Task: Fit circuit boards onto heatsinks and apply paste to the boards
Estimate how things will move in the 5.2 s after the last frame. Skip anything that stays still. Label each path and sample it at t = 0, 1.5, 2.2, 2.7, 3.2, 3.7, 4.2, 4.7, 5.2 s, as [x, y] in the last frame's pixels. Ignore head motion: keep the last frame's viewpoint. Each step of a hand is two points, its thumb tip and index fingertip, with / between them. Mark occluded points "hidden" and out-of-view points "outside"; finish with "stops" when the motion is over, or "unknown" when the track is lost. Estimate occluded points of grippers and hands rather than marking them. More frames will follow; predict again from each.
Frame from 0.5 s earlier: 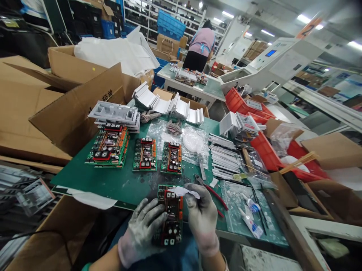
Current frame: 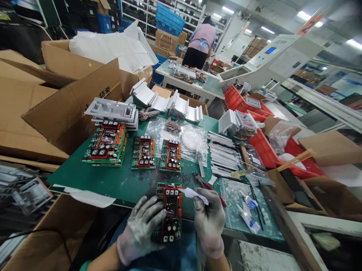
white paste tube: [193, 194] [186, 234] [191, 257] [164, 267] [185, 265] [202, 193] [199, 192] [199, 195] [201, 202]
left hand: [168, 237]/[166, 213] [167, 236]/[167, 212] [168, 237]/[167, 211] [167, 233]/[167, 211] [170, 239]/[168, 211] [172, 241]/[175, 227] [171, 240]/[172, 229] stops
right hand: [198, 196]/[196, 195] [193, 238]/[190, 232] outside/[196, 260] outside outside [207, 195]/[205, 192] [205, 191]/[202, 191] [203, 197]/[200, 195] [207, 202]/[203, 201]

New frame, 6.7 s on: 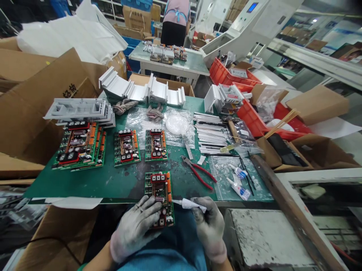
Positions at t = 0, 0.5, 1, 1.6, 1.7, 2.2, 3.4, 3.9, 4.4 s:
white paste tube: [191, 205] [204, 200] [201, 200] [193, 191] [191, 187] [168, 177] [153, 204] [154, 204] [169, 220]
green and red circuit board: [159, 199] [157, 173] [155, 141] stops
green and red circuit board: [127, 147] [127, 147] [124, 147] [153, 201] [158, 200] [161, 202] stops
left hand: [159, 225]/[161, 216] [157, 194]/[159, 185] [141, 165]/[133, 148] [155, 231]/[162, 227] [163, 232]/[164, 218] [163, 224]/[157, 203] [161, 221]/[156, 201] [162, 223]/[156, 201] [164, 224]/[158, 201]
right hand: [194, 206]/[193, 204] [207, 203]/[207, 200] [208, 201]/[208, 195] [202, 189]/[197, 187] [198, 183]/[194, 183] [172, 179]/[169, 175] [158, 212]/[150, 212] [159, 211]/[153, 211] [176, 224]/[174, 221]

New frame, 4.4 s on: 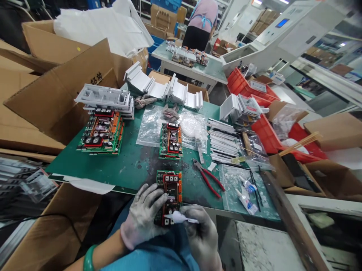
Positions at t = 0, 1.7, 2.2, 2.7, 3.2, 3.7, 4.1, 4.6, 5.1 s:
white paste tube: [181, 218] [214, 197] [213, 172] [203, 176] [201, 174] [201, 178] [201, 181] [201, 190] [201, 193]
green and red circuit board: [169, 198] [172, 192] [174, 188] [176, 186] [176, 188] stops
left hand: [170, 220]/[168, 197] [164, 209]/[167, 191] unknown
right hand: [188, 223]/[185, 219] [220, 200]/[216, 195] [224, 173]/[216, 165] [206, 178]/[204, 173] [207, 175]/[202, 172] [205, 178]/[201, 177] [206, 181]/[202, 179] [205, 190]/[202, 188] [205, 195]/[203, 194]

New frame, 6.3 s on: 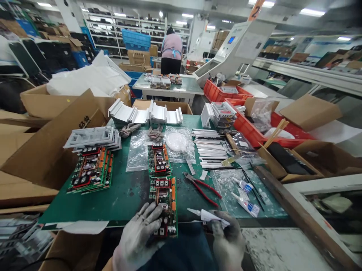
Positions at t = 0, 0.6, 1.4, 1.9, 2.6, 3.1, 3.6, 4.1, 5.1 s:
white paste tube: [210, 217] [203, 200] [199, 198] [201, 201] [168, 193] [181, 195] [175, 215] [152, 216] [187, 241]
green and red circuit board: [163, 206] [157, 155] stops
green and red circuit board: [89, 167] [89, 167] [84, 171] [165, 219] [168, 220] stops
left hand: [163, 231]/[165, 221] [160, 178]/[158, 161] [82, 193]/[84, 182] [166, 255]/[171, 246] [170, 244]/[164, 222] [170, 243]/[164, 222] [170, 243]/[165, 223] [166, 239]/[161, 218] [170, 244]/[165, 221]
right hand: [212, 218]/[213, 216] [205, 198]/[200, 197] [205, 201]/[201, 201] [201, 200]/[198, 196] [173, 192]/[169, 190] [185, 195]/[184, 194] [178, 219]/[174, 217] [155, 224]/[147, 224] [192, 245]/[189, 240]

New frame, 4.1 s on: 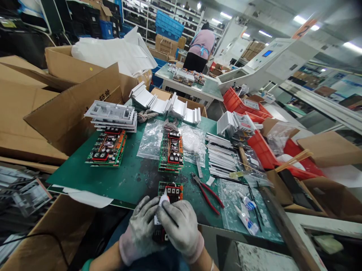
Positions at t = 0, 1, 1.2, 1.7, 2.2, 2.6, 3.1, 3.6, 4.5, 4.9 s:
white paste tube: [162, 205] [192, 238] [191, 251] [164, 263] [199, 258] [203, 193] [201, 191] [200, 195] [202, 210] [203, 214]
left hand: [166, 230]/[166, 209] [169, 235]/[169, 213] [169, 235]/[169, 213] [169, 231]/[169, 213] [173, 241]/[170, 214] [172, 238]/[175, 226] [171, 237]/[173, 225] [172, 238]/[173, 225] [170, 236]/[173, 225] [170, 236]/[172, 226]
right hand: [165, 214]/[156, 211] [196, 243]/[193, 237] [196, 262]/[195, 250] outside [203, 262]/[201, 253] [208, 195]/[206, 192] [206, 190]/[202, 189] [204, 195]/[201, 193] [207, 210]/[202, 209] [206, 214]/[203, 212]

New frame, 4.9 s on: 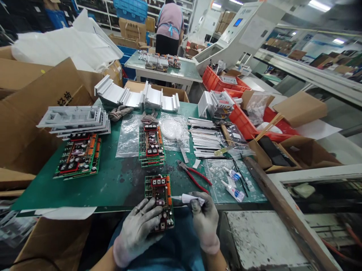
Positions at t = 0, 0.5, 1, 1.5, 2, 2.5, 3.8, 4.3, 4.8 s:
white paste tube: [190, 199] [189, 206] [207, 198] [189, 189] [192, 183] [194, 186] [177, 184] [159, 206] [148, 207]
green and red circuit board: [159, 202] [159, 202] [157, 201] [147, 138] stops
green and red circuit board: [78, 155] [78, 155] [78, 155] [78, 155] [75, 159] hidden [160, 207] stops
left hand: [161, 228]/[162, 219] [162, 229]/[161, 221] [163, 234]/[161, 220] [151, 158]/[147, 141] [71, 179]/[70, 167] unknown
right hand: [192, 198]/[191, 197] [194, 206]/[191, 205] [210, 198]/[209, 197] [194, 186]/[193, 184] [196, 185]/[196, 181] [199, 183]/[195, 182] [179, 184]/[179, 184] [164, 211]/[157, 210] [152, 213]/[146, 212]

